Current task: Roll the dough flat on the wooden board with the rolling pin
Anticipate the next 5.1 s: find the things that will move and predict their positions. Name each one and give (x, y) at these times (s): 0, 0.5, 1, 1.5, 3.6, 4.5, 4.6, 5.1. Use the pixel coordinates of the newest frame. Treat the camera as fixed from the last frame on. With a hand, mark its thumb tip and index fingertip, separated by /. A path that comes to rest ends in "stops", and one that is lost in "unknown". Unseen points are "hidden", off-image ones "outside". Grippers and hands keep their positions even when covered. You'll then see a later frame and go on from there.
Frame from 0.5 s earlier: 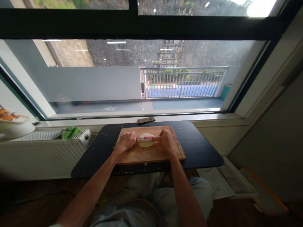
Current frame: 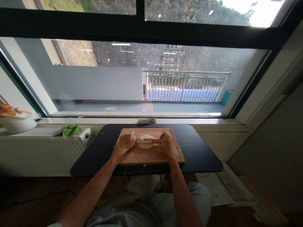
left hand: (133, 134)/(133, 137) (133, 134)/(132, 138) (133, 133)/(133, 138) (134, 134)/(133, 138) (139, 135)/(140, 135) (141, 131)/(141, 127) (141, 130)/(141, 127) (141, 133)/(141, 133)

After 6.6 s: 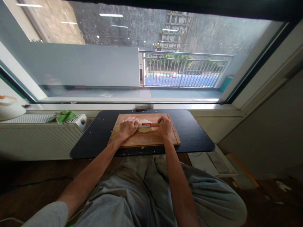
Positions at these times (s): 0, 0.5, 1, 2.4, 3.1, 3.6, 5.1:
wooden rolling pin with red and white label: (144, 125) (143, 125) (144, 126) (143, 129) (144, 123) (144, 124) (143, 133)
left hand: (138, 119)/(136, 121) (137, 120)/(136, 121) (138, 121)/(137, 123) (139, 124)/(136, 126) (139, 118)/(139, 117) (139, 119)/(139, 119) (140, 127)/(140, 124)

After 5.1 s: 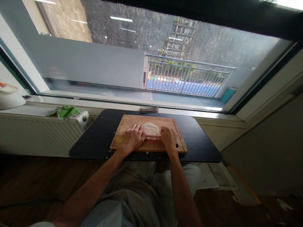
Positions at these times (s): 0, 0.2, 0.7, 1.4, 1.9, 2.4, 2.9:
left hand: (145, 130)/(144, 127) (145, 130)/(145, 125) (146, 128)/(144, 127) (147, 125)/(143, 127) (147, 125)/(144, 127) stops
right hand: (164, 130)/(161, 133) (164, 130)/(160, 132) (164, 128)/(160, 130) (164, 125)/(161, 127) (159, 125)/(162, 123) (158, 124)/(162, 121) (161, 122)/(163, 121)

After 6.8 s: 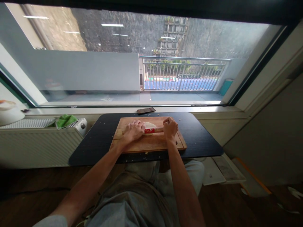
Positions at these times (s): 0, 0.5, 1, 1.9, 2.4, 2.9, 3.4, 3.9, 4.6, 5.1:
right hand: (168, 123)/(163, 121) (168, 123)/(163, 121) (167, 123)/(163, 121) (165, 122)/(160, 123) (163, 123)/(159, 123) (165, 122)/(160, 121) (164, 125)/(159, 126) (165, 126)/(160, 127) (156, 130)/(155, 128) (156, 133)/(154, 128)

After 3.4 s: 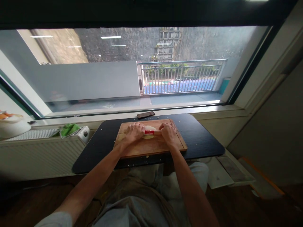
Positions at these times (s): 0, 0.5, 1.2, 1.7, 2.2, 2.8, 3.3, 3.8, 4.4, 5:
wooden rolling pin with red and white label: (146, 132) (145, 133) (147, 131) (148, 131) (152, 110) (156, 110) (153, 111) (156, 113) (147, 124) (146, 145)
left hand: (143, 128)/(142, 129) (144, 128)/(143, 128) (147, 126)/(147, 127) (140, 117)/(143, 117) (149, 128)/(150, 125) (152, 132)/(147, 131) (150, 126)/(144, 131) (129, 68)/(133, 84) (140, 114)/(137, 119) (132, 140)/(134, 142)
right hand: (163, 128)/(159, 130) (165, 129)/(160, 130) (156, 133)/(155, 132) (156, 136)/(153, 132) (156, 119)/(157, 116) (160, 119)/(160, 115) (159, 120)/(159, 116) (161, 120)/(159, 116) (155, 130)/(154, 127) (160, 132)/(158, 135)

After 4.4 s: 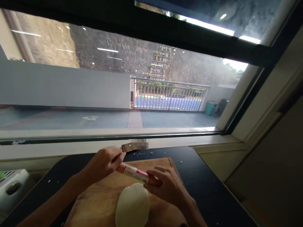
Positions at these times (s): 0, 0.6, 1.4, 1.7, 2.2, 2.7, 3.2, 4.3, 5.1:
wooden rolling pin with red and white label: (135, 173) (129, 224) (130, 196) (130, 201) (130, 209) (132, 188) (132, 205) (130, 207) (132, 183)
left hand: (125, 153)/(119, 163) (104, 207)/(108, 212) (111, 170)/(116, 170) (115, 178)/(120, 175) (114, 190)/(121, 180) (117, 168)/(122, 164) (121, 205)/(131, 187) (118, 206)/(128, 185) (122, 171)/(128, 161)
right hand: (147, 184)/(145, 178) (156, 190)/(151, 194) (156, 168)/(152, 167) (156, 177)/(151, 164) (160, 187)/(153, 172) (157, 163)/(153, 156) (161, 187)/(157, 170) (158, 189)/(158, 170) (152, 166)/(153, 154)

